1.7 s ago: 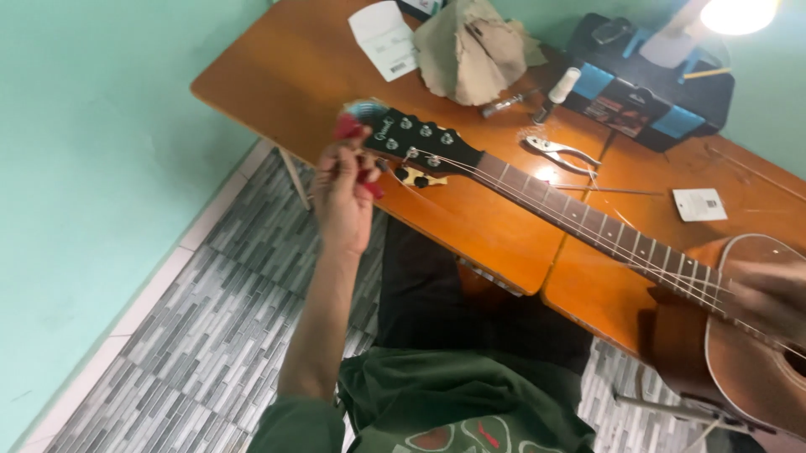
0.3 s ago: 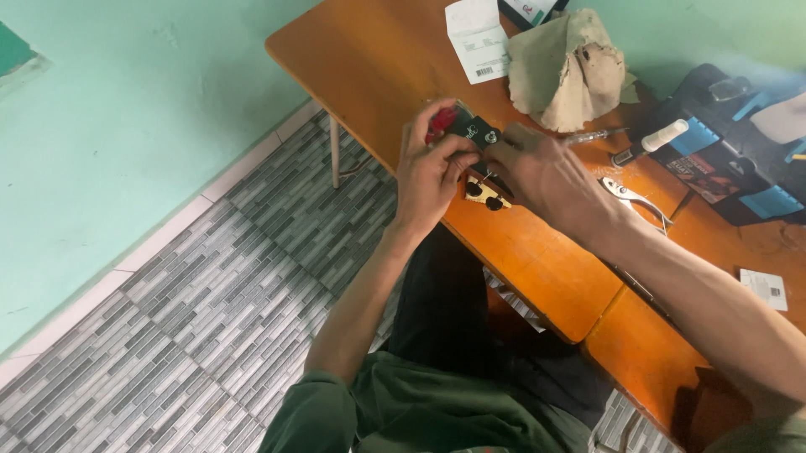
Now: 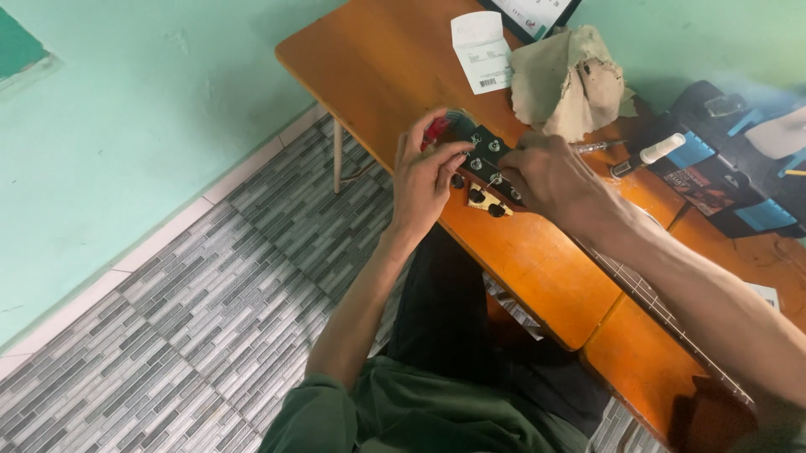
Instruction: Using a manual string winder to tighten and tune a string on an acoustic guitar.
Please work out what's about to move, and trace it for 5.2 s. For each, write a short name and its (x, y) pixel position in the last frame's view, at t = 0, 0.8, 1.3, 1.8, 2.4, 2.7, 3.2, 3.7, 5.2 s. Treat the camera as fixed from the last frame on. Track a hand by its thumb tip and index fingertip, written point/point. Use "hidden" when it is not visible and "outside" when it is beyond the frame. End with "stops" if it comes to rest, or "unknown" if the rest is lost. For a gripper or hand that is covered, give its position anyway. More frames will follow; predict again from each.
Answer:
red string winder: (436, 130) (439, 134) (438, 135) (440, 135) (438, 134) (440, 135) (439, 135) (424, 130) (428, 196)
acoustic guitar: (636, 287) (632, 274) (631, 274) (633, 274) (631, 275) (632, 275) (632, 278) (622, 282) (611, 272)
left hand: (461, 153)/(472, 150) (461, 157)/(477, 158) (464, 157)/(478, 158) (464, 157)/(478, 158) (462, 156)/(479, 157) (462, 156)/(480, 157) (463, 157)/(479, 157) (422, 148)/(431, 116) (422, 200)/(430, 195)
right hand: (504, 175)/(503, 180) (496, 174)/(486, 175) (501, 177)/(491, 178) (499, 175)/(489, 176) (499, 176)/(488, 177) (500, 176)/(488, 176) (489, 181)/(482, 175) (493, 170)/(485, 163) (523, 183)/(525, 177)

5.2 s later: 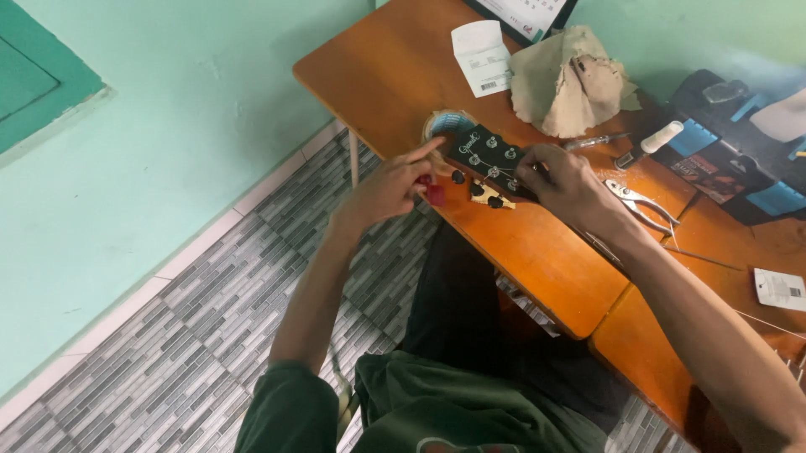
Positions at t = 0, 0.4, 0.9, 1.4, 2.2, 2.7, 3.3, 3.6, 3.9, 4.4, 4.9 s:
red string winder: (431, 190) (430, 200) (406, 174) (401, 187) (422, 177) (431, 174) (432, 164) (426, 168) (414, 195) (423, 205) (442, 203)
acoustic guitar: (608, 255) (604, 263) (607, 263) (605, 266) (647, 273) (650, 275) (653, 276) (651, 276) (653, 277) (672, 297) (677, 300)
thin guitar string: (500, 170) (492, 178) (493, 174) (491, 179) (490, 183) (489, 176) (483, 174) (480, 176) stops
roll of clear tape: (450, 132) (450, 132) (458, 128) (480, 146) stops
left hand: (426, 195)/(433, 189) (421, 200)/(430, 196) (408, 173)/(420, 171) (408, 179)/(418, 187) (450, 180)/(443, 170) (457, 169)/(459, 171) (457, 168)/(460, 164) (453, 165)/(457, 163) (425, 183)/(424, 151) (420, 211)/(423, 194) (433, 201)/(432, 201)
right hand: (520, 174)/(523, 169) (515, 178)/(514, 178) (519, 177)/(517, 177) (515, 182)/(514, 183) (505, 184)/(514, 185) (504, 179)/(511, 181) (500, 184)/(504, 182) (496, 185)/(497, 181) (495, 189)/(498, 183) (496, 190)/(504, 189) (499, 188)/(509, 189)

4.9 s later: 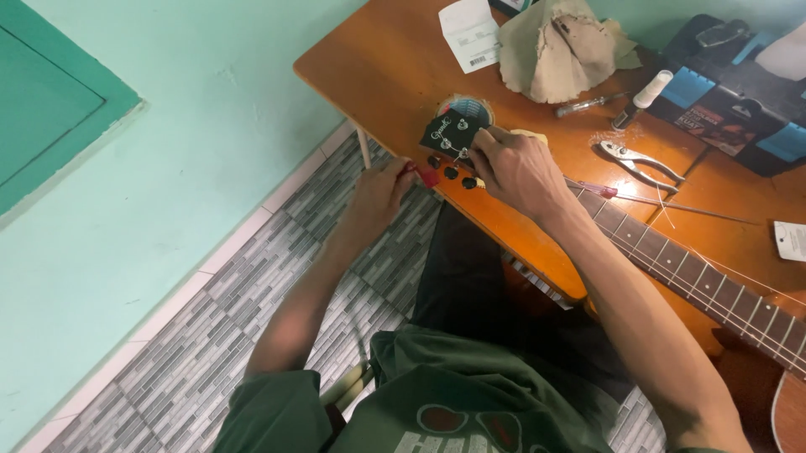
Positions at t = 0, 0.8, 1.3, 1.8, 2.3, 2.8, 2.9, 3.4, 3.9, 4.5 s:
left hand: (413, 173)/(415, 174) (403, 169)/(405, 176) (413, 164)/(410, 184) (427, 176)/(428, 185) (427, 208)/(424, 205) (406, 170)/(411, 161) (411, 169)/(412, 166) (437, 199)/(431, 203) (409, 181)/(404, 180) (417, 191)/(412, 199)

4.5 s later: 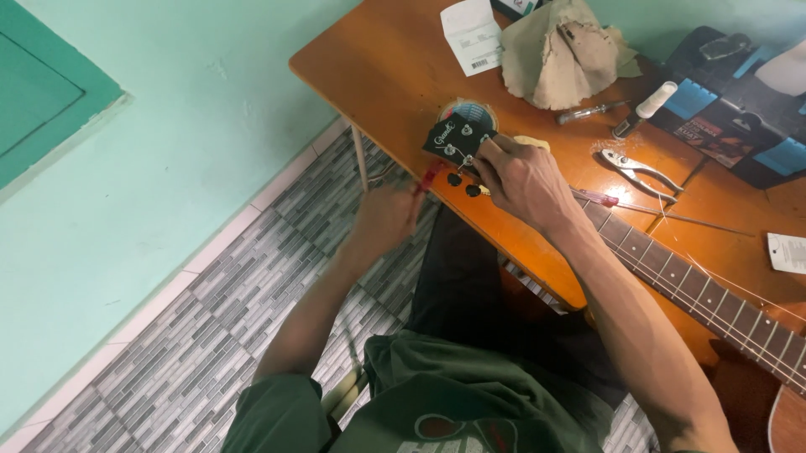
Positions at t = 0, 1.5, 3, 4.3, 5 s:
left hand: (419, 196)/(412, 204) (446, 195)/(433, 210) (433, 181)/(426, 199) (415, 169)/(413, 190) (439, 186)/(436, 207)
right hand: (478, 164)/(488, 163) (480, 162)/(488, 164) (491, 198)/(485, 163) (496, 196)/(487, 163) (471, 187)/(482, 166)

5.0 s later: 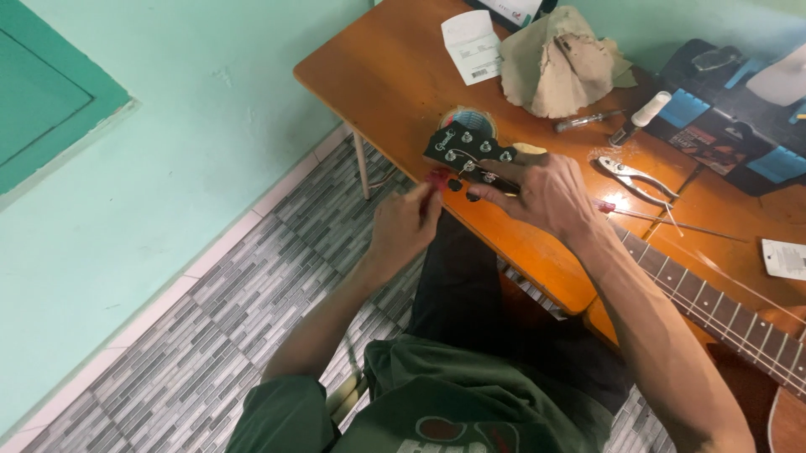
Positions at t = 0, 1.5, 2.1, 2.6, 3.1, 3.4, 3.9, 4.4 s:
left hand: (440, 190)/(437, 210) (443, 193)/(437, 213) (434, 182)/(427, 201) (449, 195)/(435, 211) (429, 193)/(422, 211) (421, 170)/(418, 193) (425, 173)/(425, 191) (434, 179)/(428, 200)

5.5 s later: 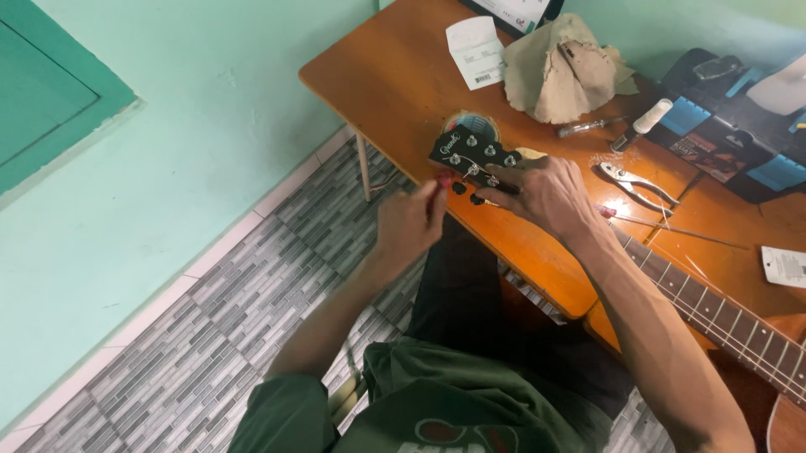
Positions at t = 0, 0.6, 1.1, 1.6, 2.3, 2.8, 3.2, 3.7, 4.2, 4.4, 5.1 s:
left hand: (445, 188)/(438, 206) (445, 192)/(437, 212) (446, 196)/(437, 215) (437, 190)/(432, 213) (418, 177)/(418, 202) (428, 176)/(426, 196) (445, 193)/(438, 212) (444, 202)/(437, 220) (435, 201)/(430, 218) (451, 198)/(440, 220) (417, 178)/(413, 203)
right hand: (481, 192)/(487, 172) (480, 191)/(485, 171) (479, 189)/(486, 171) (507, 165)/(502, 161) (520, 173)/(490, 164) (519, 177)/(490, 163) (512, 177)/(490, 164) (517, 176)/(488, 162) (505, 179)/(488, 166) (511, 175)/(490, 162) (518, 179)/(488, 169)

